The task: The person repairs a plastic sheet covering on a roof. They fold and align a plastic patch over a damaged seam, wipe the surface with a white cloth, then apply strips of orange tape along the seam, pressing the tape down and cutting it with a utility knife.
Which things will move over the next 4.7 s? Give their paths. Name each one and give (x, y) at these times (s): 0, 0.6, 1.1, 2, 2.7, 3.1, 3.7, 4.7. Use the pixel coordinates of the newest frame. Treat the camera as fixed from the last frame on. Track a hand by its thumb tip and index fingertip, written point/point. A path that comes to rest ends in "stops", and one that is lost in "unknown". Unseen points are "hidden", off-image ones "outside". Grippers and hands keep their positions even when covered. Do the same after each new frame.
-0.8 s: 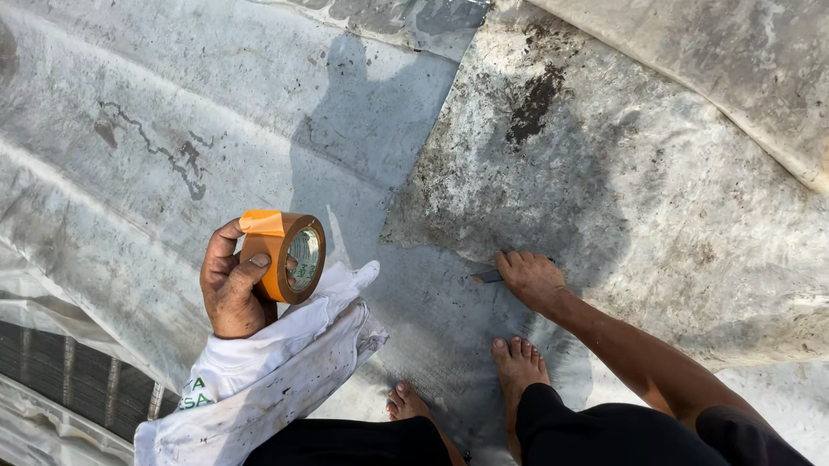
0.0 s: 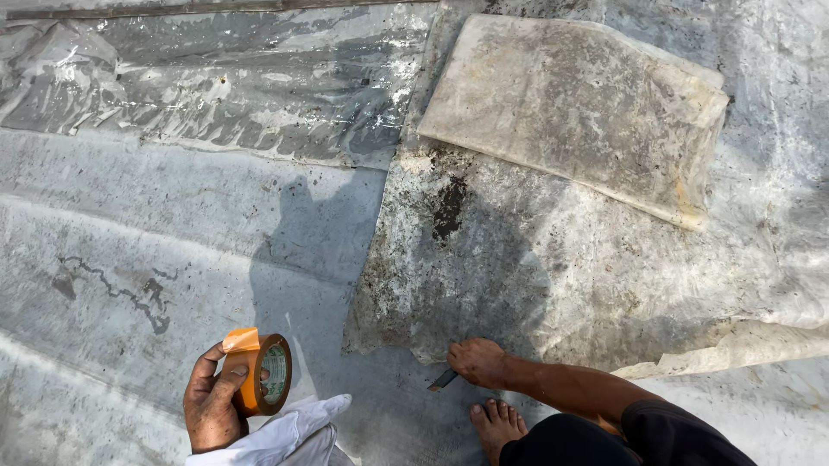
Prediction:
orange tape roll: (259, 373) (261, 366) (302, 360) (384, 323) (428, 238) (435, 286) (533, 268) (533, 267)
white cloth with green lettering: (282, 440) (288, 428) (304, 437) (301, 424) (403, 319) (460, 230) (524, 130) (524, 130)
utility knife with blue end: (444, 379) (445, 383) (566, 343) (560, 420) (511, 296) (533, 254) (554, 214) (560, 222)
left hand: (240, 369)/(231, 342) (245, 361)/(233, 337) (295, 352)/(290, 328) (403, 343)/(403, 317) (442, 250)/(431, 222) (457, 308)/(462, 282) (520, 300)/(555, 284) (365, 338)/(342, 341)
right hand: (459, 367)/(461, 362) (459, 370)/(462, 366) (554, 359)/(559, 337) (564, 417)/(556, 398) (471, 290)/(478, 265) unknown

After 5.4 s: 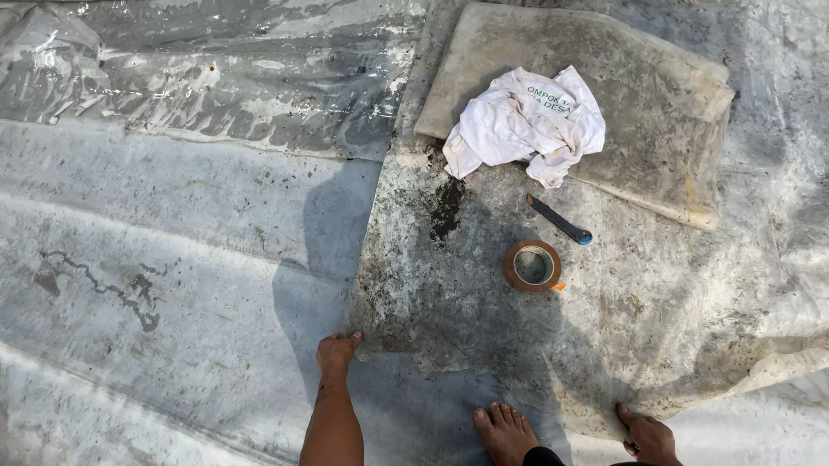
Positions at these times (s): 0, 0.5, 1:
right hand: (616, 396)/(620, 419) (479, 426)/(479, 400) (536, 425)/(545, 407)

